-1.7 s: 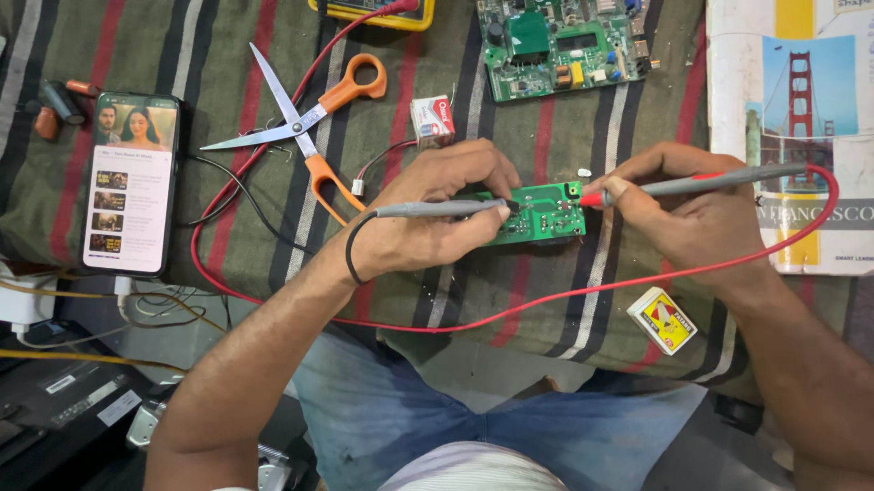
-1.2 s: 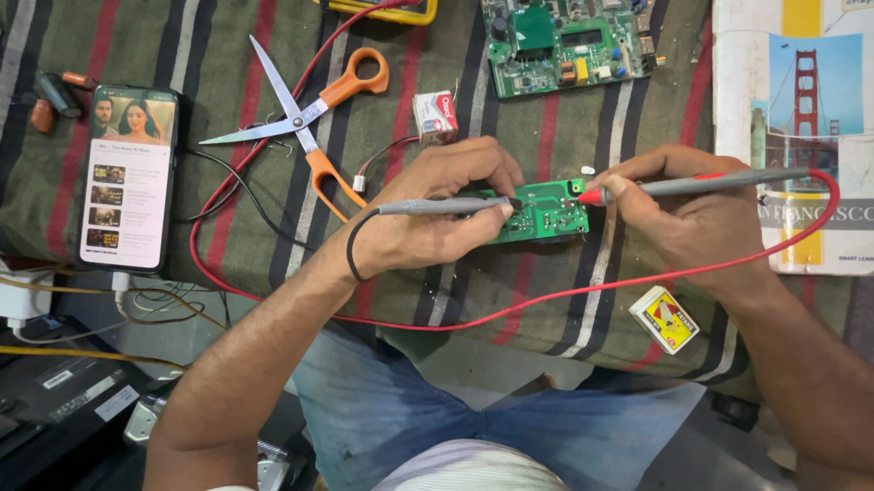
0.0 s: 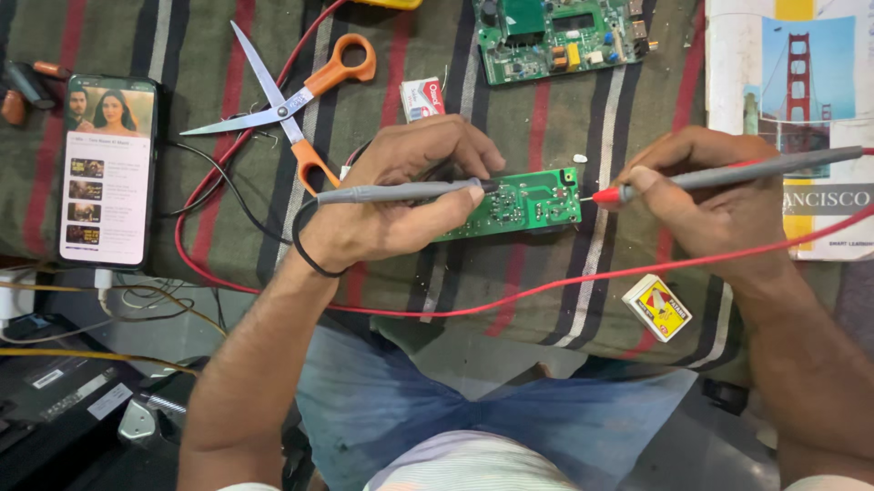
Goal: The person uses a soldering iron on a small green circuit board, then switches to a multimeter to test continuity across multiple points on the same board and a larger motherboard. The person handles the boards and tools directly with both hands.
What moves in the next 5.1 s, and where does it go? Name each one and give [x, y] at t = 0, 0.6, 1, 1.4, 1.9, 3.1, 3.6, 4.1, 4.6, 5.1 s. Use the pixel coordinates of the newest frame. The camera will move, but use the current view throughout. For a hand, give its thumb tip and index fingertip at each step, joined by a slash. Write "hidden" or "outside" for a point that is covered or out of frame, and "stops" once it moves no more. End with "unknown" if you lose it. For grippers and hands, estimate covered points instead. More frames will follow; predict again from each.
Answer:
small green circuit board: [508, 206] [497, 205] [519, 203] [536, 205] [501, 210] [494, 211] [520, 208] [527, 212] stops
red-tipped multimeter probe with red lead: [724, 175] [705, 182] [727, 168] [701, 165] [629, 241] [588, 204] [597, 202] [708, 170] [704, 204] [702, 209]
black-tipped multimeter probe with black lead: [403, 191] [401, 196] [443, 215] [491, 194] [466, 138] [454, 146] [478, 173] [490, 190] stops
left hand: [473, 200]/[475, 187] [462, 212]/[458, 194] [500, 229]/[504, 205] [542, 212]/[546, 189] [533, 157]/[533, 151] [521, 167]/[533, 157] [536, 194]/[542, 175] [543, 214]/[550, 187] stops
right hand: [643, 173]/[638, 182] [634, 172]/[625, 174] [643, 173]/[643, 185] [637, 162]/[616, 151] [576, 266]/[570, 203] [572, 206]/[559, 160] [603, 205]/[573, 155] [655, 172]/[637, 140] [636, 200]/[612, 189] [631, 205]/[611, 202]

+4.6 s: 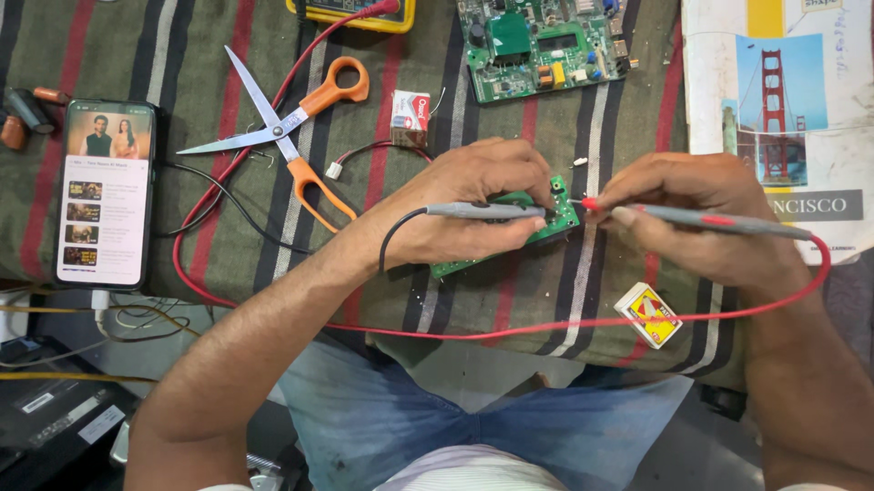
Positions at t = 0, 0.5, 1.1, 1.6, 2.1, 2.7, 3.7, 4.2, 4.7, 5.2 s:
small green circuit board: [522, 228] [526, 227] [513, 226] [501, 235] [500, 245] [505, 240] [502, 245] [498, 241] stops
red-tipped multimeter probe with red lead: [694, 218] [692, 223] [685, 218] [710, 202] [648, 206] [631, 237] [618, 248] [614, 243] [617, 232] [609, 227]
black-tipped multimeter probe with black lead: [489, 211] [491, 212] [491, 209] [420, 220] [412, 279] [418, 271] [421, 270] [418, 264] [414, 265] [414, 271]
left hand: [536, 233]/[544, 208] [539, 232]/[545, 210] [534, 233]/[539, 210] [486, 223]/[488, 194] [474, 270]/[471, 240] [475, 262]/[472, 232] [478, 260]/[479, 235] [473, 253]/[474, 228] [471, 258]/[470, 232] [471, 265]/[470, 236]
right hand: [627, 215]/[604, 204] [623, 220]/[603, 217] [614, 218]/[600, 213] [636, 183]/[639, 166] [573, 207]/[564, 200] [563, 234]/[557, 221] [553, 246]/[545, 225] [551, 241]/[543, 222] [551, 231]/[544, 214] [544, 229]/[538, 210]

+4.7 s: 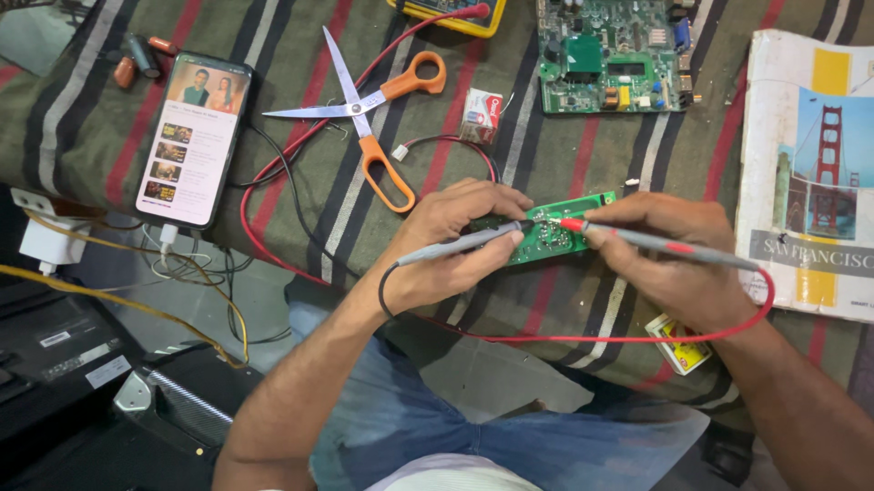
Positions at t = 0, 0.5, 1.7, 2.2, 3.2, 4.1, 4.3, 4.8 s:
red-tipped multimeter probe with red lead: [658, 244] [651, 238] [649, 238] [650, 239] [670, 238] [670, 249] [667, 254] [717, 244]
black-tipped multimeter probe with black lead: [462, 243] [460, 248] [460, 250] [459, 250] [463, 253] [454, 251] [451, 257] [434, 236]
left hand: [516, 245]/[519, 221] [515, 251]/[519, 224] [513, 253]/[519, 226] [514, 253]/[518, 226] [519, 255]/[524, 228] [509, 250]/[513, 227] [503, 258]/[507, 233] [491, 220]/[495, 204]
right hand: [593, 235]/[589, 218] [587, 232]/[584, 213] [587, 236]/[582, 216] [589, 238]/[582, 216] [607, 228]/[598, 229] [604, 242]/[596, 234] [602, 248]/[594, 238] [659, 218]/[647, 186]

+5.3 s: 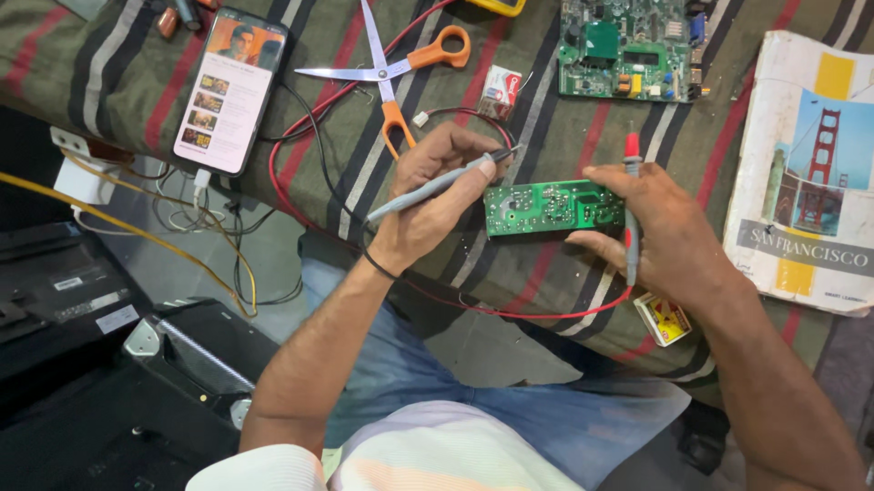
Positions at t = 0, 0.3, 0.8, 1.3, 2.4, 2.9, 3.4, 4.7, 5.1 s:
small green circuit board: [554, 209] [553, 211] [560, 200] [602, 170] [631, 151] [622, 151] [600, 149] outside [831, 132]
red-tipped multimeter probe with red lead: [632, 209] [630, 218] [643, 219] [695, 201] [751, 207] [741, 208] [690, 217] outside outside
black-tipped multimeter probe with black lead: [434, 187] [434, 186] [431, 182] [434, 186] [490, 185] [490, 187] [542, 195] [407, 186] [413, 187]
left hand: [487, 168]/[495, 153] [484, 167]/[493, 152] [481, 162]/[488, 144] [489, 157]/[505, 137] [549, 163]/[549, 124] [548, 165]/[547, 129] [600, 206]/[570, 133] [455, 141]/[456, 122] [456, 144]/[461, 117]
right hand: [574, 242]/[592, 172] [568, 252]/[598, 186] [569, 247]/[619, 193] [655, 178]/[657, 179] [699, 146]/[649, 168] [690, 147]/[637, 168] [653, 170]/[624, 174] [841, 146]/outside [796, 167]/outside

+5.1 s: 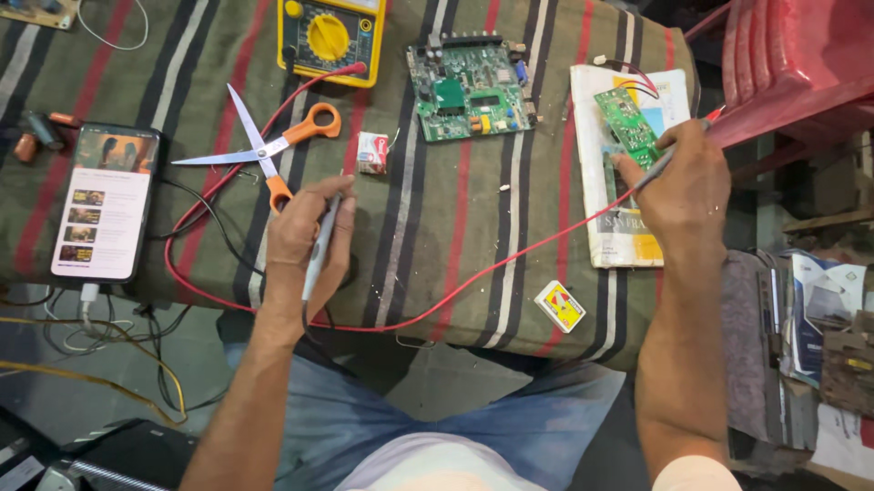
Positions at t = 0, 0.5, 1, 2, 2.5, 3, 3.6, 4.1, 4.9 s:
large green motherboard: [468, 89] [468, 89] [445, 87] [424, 238] [429, 232] [422, 228] stops
red-tipped multimeter probe with red lead: [669, 154] [507, 126] [485, 129] [495, 264] [527, 266] [504, 266] [512, 264] [520, 271] [521, 273]
black-tipped multimeter probe with black lead: [321, 247] [314, 249] [300, 249] [296, 251] [264, 248] [305, 247] [288, 253] [278, 255] [280, 253]
left hand: [350, 203]/[347, 180] [341, 208]/[337, 182] [326, 209]/[321, 186] [325, 208]/[319, 195] [299, 196]/[298, 183] [338, 205]/[334, 188] [333, 212]/[332, 205] stops
right hand: [619, 162]/[669, 142] [484, 150]/[489, 108] [463, 140]/[461, 112] [460, 280]/[464, 243] [483, 277]/[502, 236] [458, 297]/[481, 249] [462, 287]/[491, 248] [478, 294]/[495, 257] [479, 294]/[494, 256]

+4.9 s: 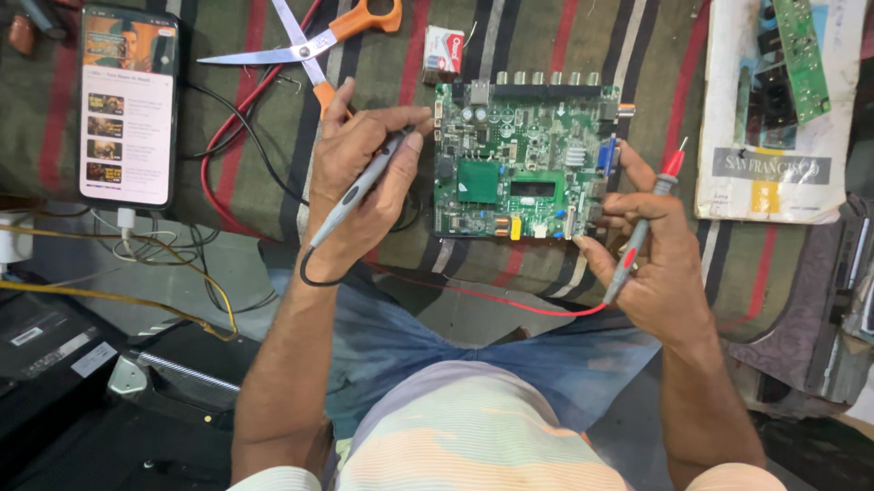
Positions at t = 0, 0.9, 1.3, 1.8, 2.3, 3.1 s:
red-tipped multimeter probe with red lead: [643, 229] [635, 212] [635, 210] [639, 211] [645, 209] [653, 209]
left hand: [419, 140]/[420, 128] [408, 134]/[413, 106] [406, 134]/[414, 109] [407, 138]/[410, 117] [407, 141]/[408, 130] [411, 142]/[410, 138]
right hand: [580, 248]/[613, 206] [579, 231]/[608, 192] [578, 229]/[605, 191] [583, 229]/[611, 192] [594, 217]/[621, 187] [601, 213]/[629, 189]

